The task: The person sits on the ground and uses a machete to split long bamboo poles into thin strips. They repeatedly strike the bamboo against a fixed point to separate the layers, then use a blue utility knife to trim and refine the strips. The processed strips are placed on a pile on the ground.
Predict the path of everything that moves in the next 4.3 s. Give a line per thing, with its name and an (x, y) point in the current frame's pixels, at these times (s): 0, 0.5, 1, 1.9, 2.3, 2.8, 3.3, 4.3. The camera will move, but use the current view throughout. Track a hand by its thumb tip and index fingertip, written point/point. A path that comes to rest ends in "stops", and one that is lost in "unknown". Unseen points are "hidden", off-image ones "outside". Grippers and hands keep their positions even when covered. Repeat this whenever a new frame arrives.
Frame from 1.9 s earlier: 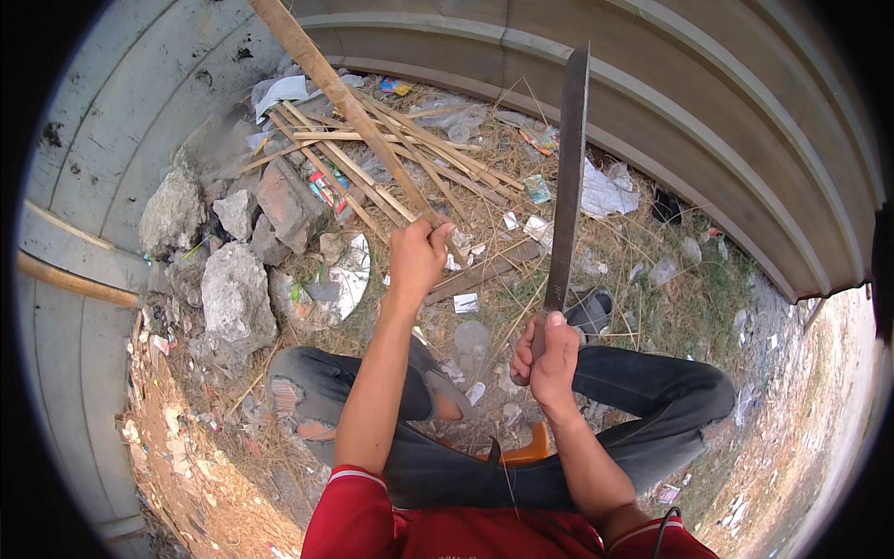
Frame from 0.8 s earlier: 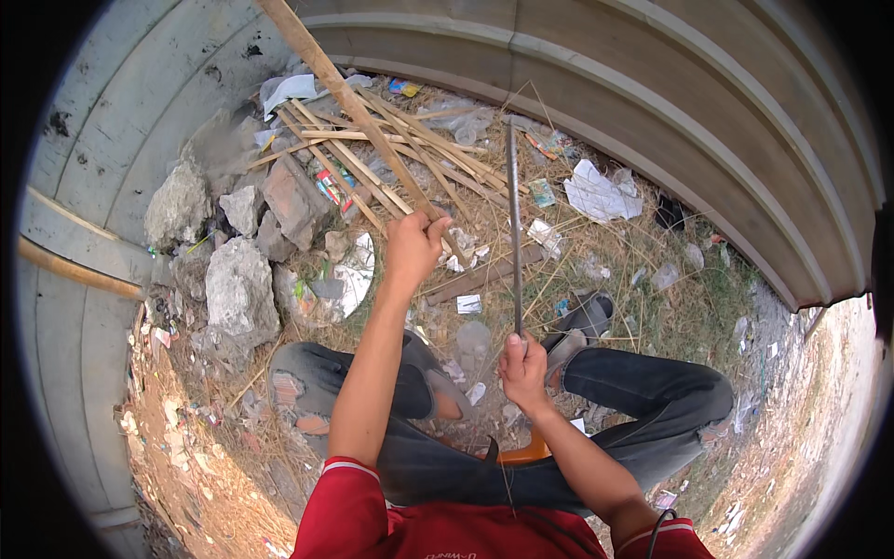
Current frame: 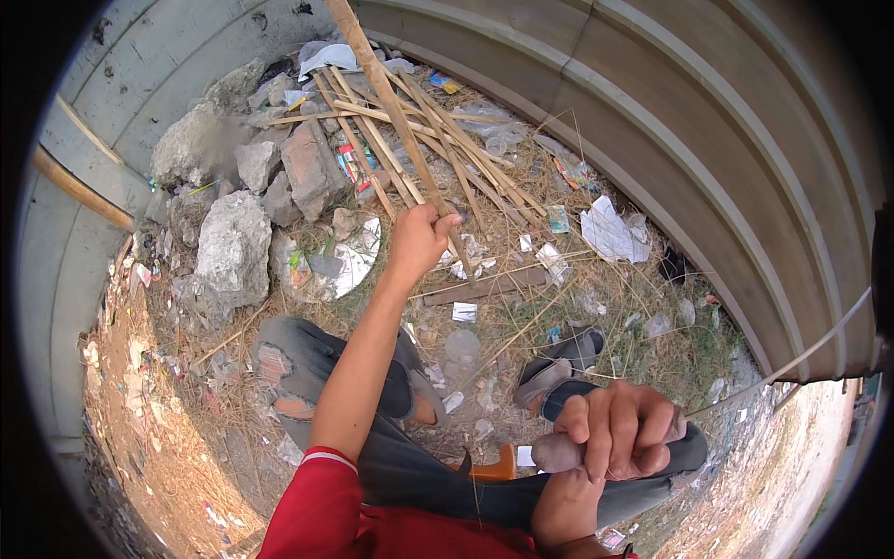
long bamboo strip: (404, 131) (411, 124) (407, 122) (404, 114) (422, 123) (409, 122) (375, 114) (433, 135)
machete: (754, 387) (775, 530) (772, 533) (652, 293) (614, 249) (484, 296) (492, 327) (495, 325)
left hand: (453, 220)/(449, 219) (459, 219)/(455, 218) (458, 220)/(457, 216) (460, 220)/(458, 217) (469, 222)/(463, 222) (462, 221)/(457, 220) (450, 223)/(449, 222) (459, 251)/(461, 253)
right hand: (646, 447)/(634, 451) outside outside/(669, 555) outside (539, 339)/(534, 359) (483, 359)/(487, 367) (483, 371)/(479, 380) (492, 373)/(490, 380)

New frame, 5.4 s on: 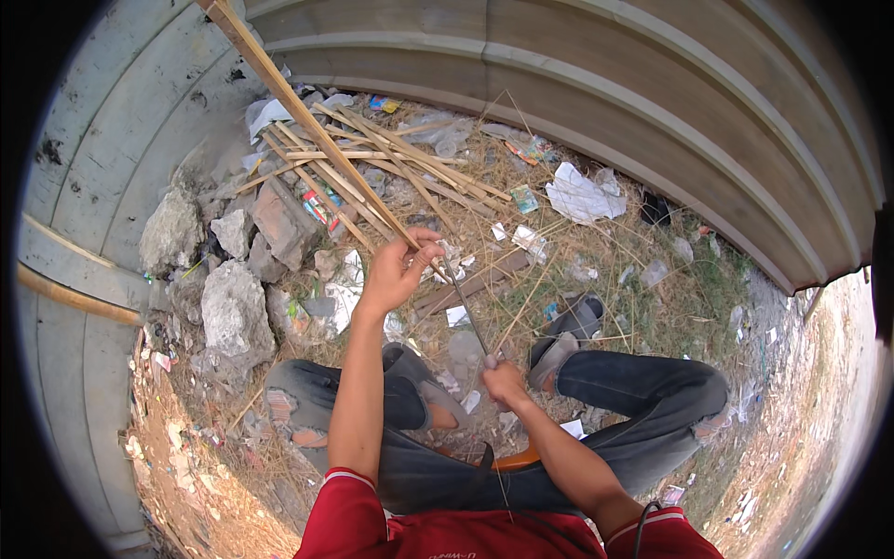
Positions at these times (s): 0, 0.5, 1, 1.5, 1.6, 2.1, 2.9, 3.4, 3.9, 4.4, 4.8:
long bamboo strip: (326, 143) (280, 150) (280, 158) (280, 159) (277, 150) (273, 171) (264, 171) (297, 130) (290, 140) (285, 163) (297, 162)
machete: (472, 321) (468, 316) (499, 234) (495, 236) (504, 250) (500, 227) (460, 301) (481, 336) (479, 347) (493, 265) (484, 260)
left hand: (427, 243)/(434, 238) (329, 214)/(374, 229) (349, 218)/(381, 237) (343, 210)/(374, 231) (347, 208)/(378, 230) (335, 216)/(367, 235) (343, 234)/(375, 250) (378, 212)/(403, 230) (354, 208)/(382, 228) (347, 213)/(375, 245) (361, 201)/(377, 246)
right hand: (485, 373)/(490, 378) (481, 373)/(486, 378) (493, 321)/(483, 353) (489, 322)/(477, 352) (485, 337)/(476, 363) (494, 323)/(486, 352) (479, 329)/(482, 362) (488, 356)/(493, 381) (482, 363)/(489, 387) (487, 340)/(484, 366) (494, 330)/(493, 360)

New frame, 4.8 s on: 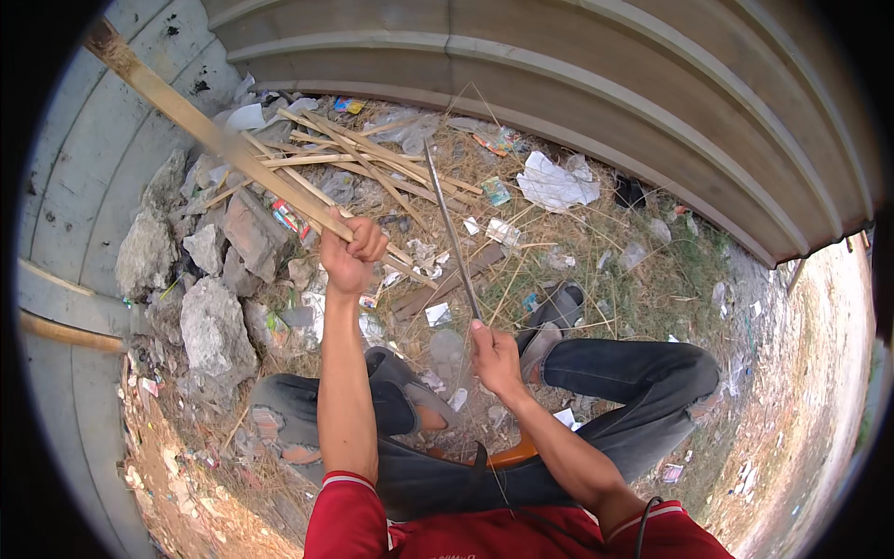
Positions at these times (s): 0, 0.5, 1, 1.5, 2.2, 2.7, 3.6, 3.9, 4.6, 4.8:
long bamboo strip: (260, 172) (271, 151) (252, 165) (261, 150) (231, 181) (234, 176) (243, 184) (229, 199) (228, 191) (222, 198)
machete: (458, 256) (460, 257) (473, 258) (458, 326) (453, 231) (452, 348) (481, 246) (445, 327) (473, 253) (459, 361)
left hand: (327, 206)/(347, 251) (353, 207)/(359, 253) (352, 213)/(355, 261) (343, 218)/(367, 260) (351, 256)/(378, 264) (346, 248)/(368, 263) (346, 246)/(374, 264) (350, 248)/(376, 263) (344, 247)/(375, 264) (333, 250)/(363, 265)
right hand: (474, 327)/(476, 357) (477, 333)/(478, 366) (490, 323)/(479, 357) (474, 351)/(474, 386) (471, 304)/(467, 346) (464, 359)/(466, 387) (483, 336)/(473, 365) (461, 358)/(461, 390) (463, 347)/(460, 373) (459, 376)/(462, 403)

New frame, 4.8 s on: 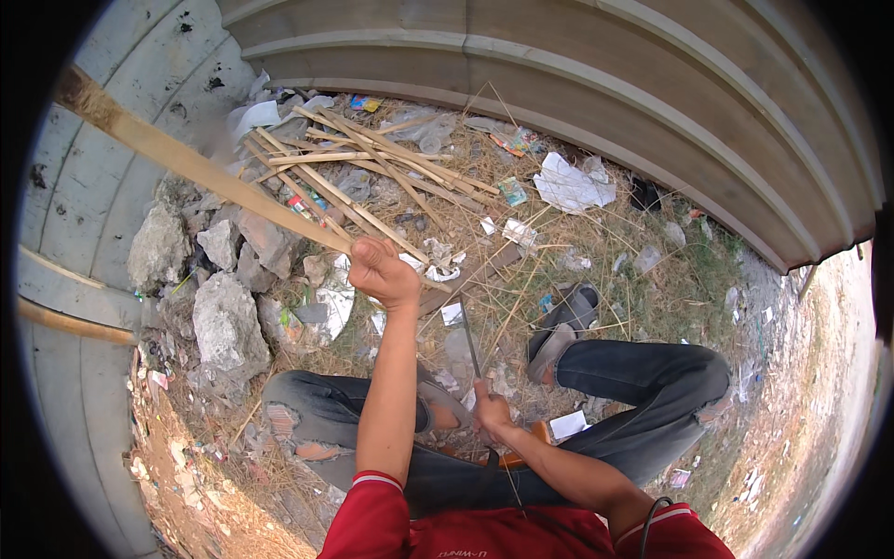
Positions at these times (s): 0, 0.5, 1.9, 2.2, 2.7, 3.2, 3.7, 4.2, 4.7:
long bamboo strip: (242, 194) (241, 213) (251, 191) (249, 202) (246, 197) (245, 194) (241, 197) (249, 187) (244, 214)
machete: (475, 361) (537, 220) (463, 265) (468, 341) (456, 328) (454, 353) (457, 322) (457, 349) (476, 339)
left hand: (355, 247)/(383, 264) (346, 264)/(380, 273) (362, 244)/(387, 262) (339, 238)/(369, 257) (345, 241)/(377, 259) (341, 241)/(371, 260) (333, 248)/(364, 249) (352, 239)/(370, 252) (330, 246)/(353, 257)
right hand: (474, 376)/(476, 403) (513, 330)/(493, 362) (480, 347)/(476, 380) (479, 368)/(480, 397) (467, 364)/(464, 397) (461, 367)/(465, 393) (468, 361)/(468, 391) (465, 364)/(469, 391) (477, 357)/(478, 389)

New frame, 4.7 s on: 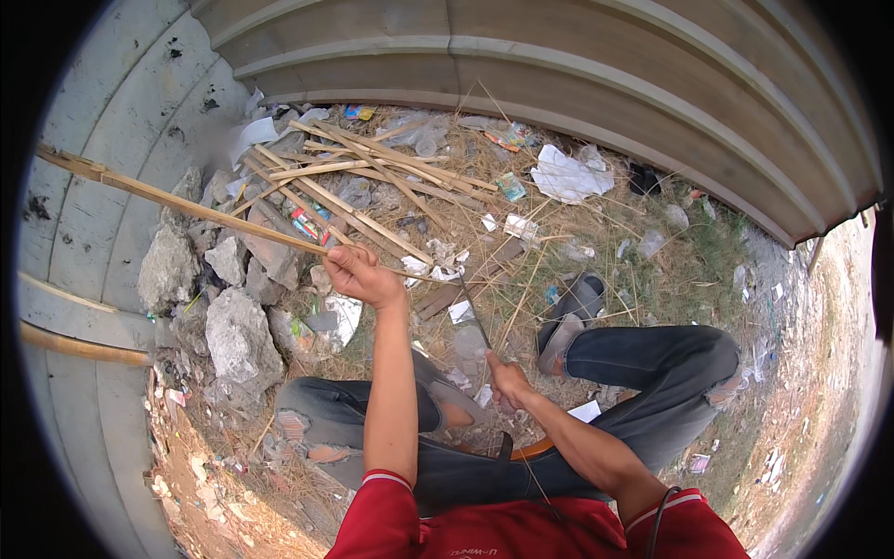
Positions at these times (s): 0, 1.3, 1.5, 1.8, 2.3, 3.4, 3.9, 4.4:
long bamboo strip: (246, 226) (252, 223) (265, 216) (276, 229) (247, 265) (364, 237) (402, 333) (417, 273)
machete: (483, 335) (622, 273) (684, 296) (694, 343) (694, 343) (694, 343) (694, 343) hidden
blue utility knife: hidden hidden hidden hidden (616, 366) (636, 159) (469, 148) (459, 183)
left hand: (331, 251)/(354, 261) (326, 245)/(349, 254) (332, 241)/(353, 253) (329, 243)/(352, 253) (296, 269)/(325, 269) (318, 412)/(325, 381) (425, 474)/(428, 446) (432, 259)/(439, 228)
right hand: (486, 353)/(488, 385) (615, 264)/(603, 268) (670, 271)/(665, 282) (771, 289)/(781, 266) (665, 339)/(667, 332) (601, 132)/(590, 117) (417, 158)/(419, 163) (435, 194)/(467, 208)

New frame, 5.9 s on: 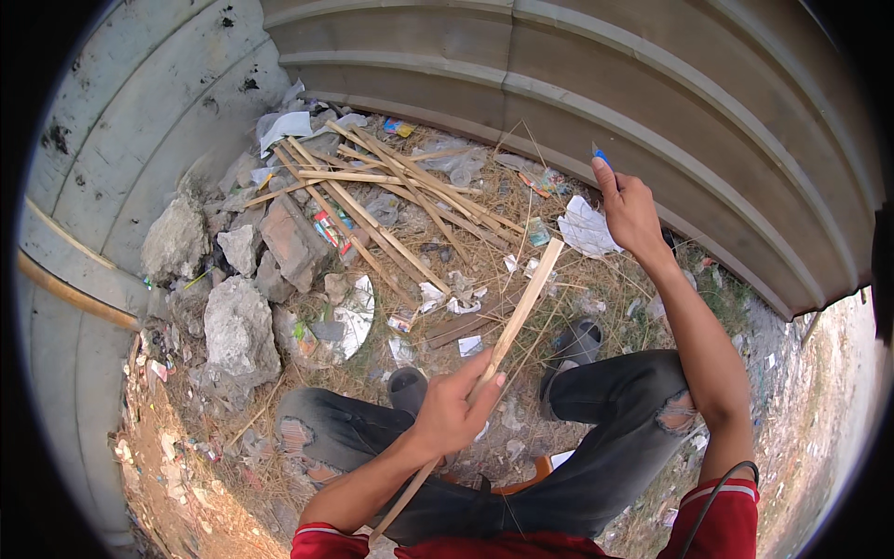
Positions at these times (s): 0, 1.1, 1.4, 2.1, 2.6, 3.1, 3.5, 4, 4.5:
long bamboo strip: (486, 375) (456, 345) (454, 346) (457, 359) (486, 375) (464, 351) (462, 368) (474, 347) (470, 335)
blue utility knife: (603, 165) (560, 250) (499, 316) (539, 305) (638, 196) (513, 331) (614, 226) (534, 278) (517, 313)
left hand: (492, 371)/(490, 338) (460, 348)/(473, 324) (464, 343)/(476, 326) (464, 353)/(489, 341) (486, 372)/(514, 372) (462, 343)/(494, 349) (472, 363)/(499, 361) (484, 352)/(500, 337) (471, 350)/(471, 308)
right hand: (582, 168)/(600, 213) (537, 255)/(566, 280) (484, 327)/(521, 329) (521, 311)/(555, 323) (613, 197)/(626, 237) (497, 341)/(525, 339) (595, 223)/(600, 259) (500, 305)/(513, 306) (501, 325)/(527, 323)

